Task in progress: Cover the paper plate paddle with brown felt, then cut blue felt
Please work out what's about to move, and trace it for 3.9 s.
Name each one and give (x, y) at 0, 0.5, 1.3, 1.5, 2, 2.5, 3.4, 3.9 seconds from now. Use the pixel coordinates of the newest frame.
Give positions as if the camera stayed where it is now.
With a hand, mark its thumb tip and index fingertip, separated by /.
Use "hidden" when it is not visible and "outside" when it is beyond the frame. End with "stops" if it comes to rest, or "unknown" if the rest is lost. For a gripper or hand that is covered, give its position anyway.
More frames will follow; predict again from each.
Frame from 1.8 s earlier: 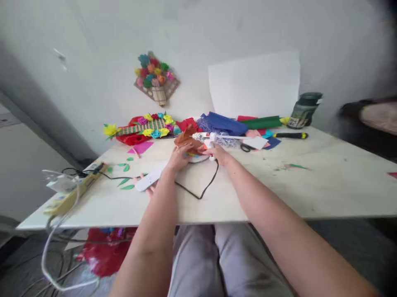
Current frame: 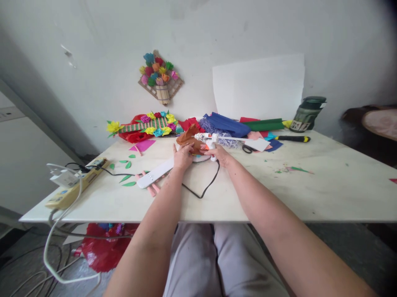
white hot glue gun: (211, 140) (211, 140) (213, 138) (216, 139) (218, 139) (222, 142) (214, 146) (214, 147)
left hand: (190, 155)/(195, 152) (196, 156)/(197, 148) (195, 153)/(196, 145) (195, 153)/(195, 145) (196, 152)/(200, 150) (197, 153)/(199, 149) (190, 150)/(199, 142) (190, 153)/(198, 148)
right hand: (204, 153)/(203, 148) (204, 153)/(202, 148) (207, 151)/(204, 146) (208, 150)/(208, 146) (208, 147)/(209, 145) (216, 149)/(217, 152) (208, 155)/(212, 157) (207, 156)/(214, 157)

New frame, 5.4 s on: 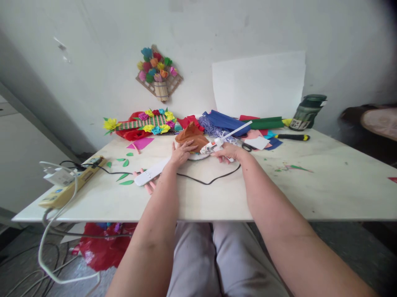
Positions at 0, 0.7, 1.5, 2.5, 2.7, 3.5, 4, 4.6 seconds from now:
white hot glue gun: (216, 145) (224, 137) (219, 136) (218, 136) (217, 136) (216, 136) (216, 136) (229, 133)
brown felt sheet: (192, 138) (195, 139) (193, 140) (193, 140) (193, 140) (193, 142) (194, 144) (196, 146)
left hand: (188, 147)/(194, 137) (192, 150)/(199, 145) (187, 152)/(193, 137) (196, 153)/(198, 149) (196, 154)/(198, 145) (195, 156)/(183, 138) (195, 155)/(179, 138) (194, 150)/(174, 135)
right hand: (209, 156)/(216, 156) (216, 144)/(222, 148) (208, 137)/(209, 140) (211, 135)/(210, 141) (210, 135)/(209, 141) (210, 139)/(210, 142) (210, 139)/(209, 142) (224, 131)/(221, 135)

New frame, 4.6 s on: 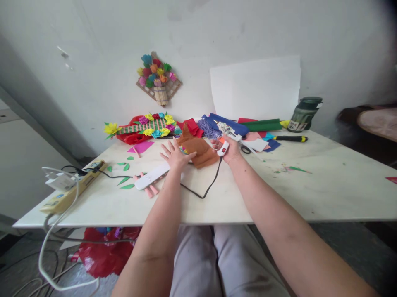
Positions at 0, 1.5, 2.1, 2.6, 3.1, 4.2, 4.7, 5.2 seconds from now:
white hot glue gun: (228, 135) (220, 139) (215, 141) (215, 141) (215, 142) hidden (213, 143) (213, 142)
left hand: (193, 153)/(174, 138) (183, 153)/(184, 153) (185, 158)/(187, 157) (187, 158)/(189, 158) (178, 155)/(181, 151) (182, 154)/(183, 153) stops
right hand: (223, 134)/(220, 138) (214, 138)/(213, 143) (207, 142)/(207, 147) stops

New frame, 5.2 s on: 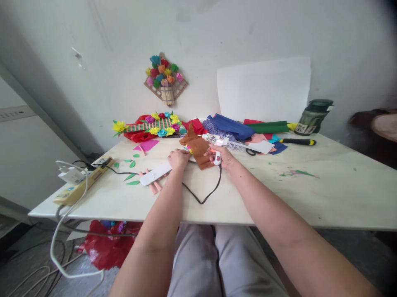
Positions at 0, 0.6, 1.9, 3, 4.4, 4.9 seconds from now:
brown felt sheet: (198, 148) (198, 148) (196, 148) (191, 138) (186, 143) (184, 142)
white paper plate paddle: (164, 168) (164, 168) (163, 169) (182, 170) (201, 168) (201, 169)
left hand: (189, 154)/(189, 153) (189, 154)/(190, 153) (189, 156)/(190, 155) (191, 155)/(188, 148) (198, 149)/(196, 142) (196, 150)/(195, 145)
right hand: (209, 145)/(210, 149) (207, 146)/(207, 150) (206, 144)/(207, 150) (211, 142)/(212, 146) (213, 154)/(215, 156) (209, 153)/(214, 156)

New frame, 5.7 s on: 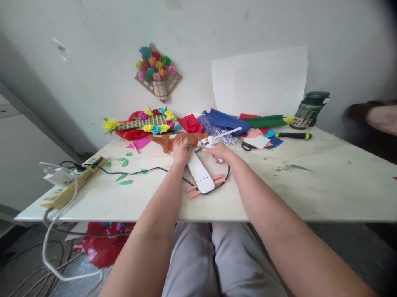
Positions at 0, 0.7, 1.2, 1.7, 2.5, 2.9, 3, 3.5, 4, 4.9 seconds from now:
white hot glue gun: (210, 144) (215, 140) (218, 138) (217, 138) (210, 134) (207, 135) (209, 134) (218, 135) (227, 135) (230, 138)
left hand: (190, 148)/(192, 145) (192, 148)/(193, 149) (191, 146)/(188, 133) (191, 145)/(191, 142) (190, 145)/(192, 145) (191, 145)/(192, 145) (190, 145)/(192, 145) (190, 148)/(190, 140) (188, 147)/(190, 145) (184, 158)/(196, 153)
right hand: (203, 150)/(209, 153) (206, 145)/(211, 150) (208, 141)/(213, 147) (207, 142)/(210, 145) (199, 134)/(200, 137) (197, 136)/(197, 137) (199, 135)/(199, 137) (209, 135)/(210, 138) (219, 135)/(219, 139) (223, 138)/(223, 143)

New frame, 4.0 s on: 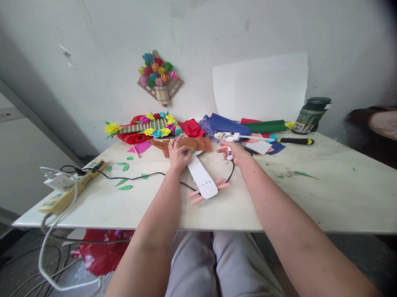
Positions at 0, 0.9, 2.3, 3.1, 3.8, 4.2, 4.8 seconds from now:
white hot glue gun: (229, 140) (232, 144) (230, 134) (202, 143) (201, 144) (208, 140) (210, 141)
brown felt sheet: (185, 144) (186, 144) (179, 148) (174, 150) (175, 148) stops
white paper plate paddle: (198, 172) (200, 171) (215, 157) (194, 158) (193, 158) (200, 157) (202, 156)
left hand: (189, 152)/(191, 150) (185, 163)/(198, 158) (209, 164)/(213, 156) (175, 162)/(176, 156) (174, 162)/(178, 155) (176, 157)/(180, 156) (175, 155)/(177, 156)
right hand: (220, 141)/(221, 144) (225, 143)/(224, 149) (228, 131)/(221, 137) (192, 144)/(193, 150) (191, 145)/(193, 151) (199, 142)/(201, 148) (202, 142)/(204, 148)

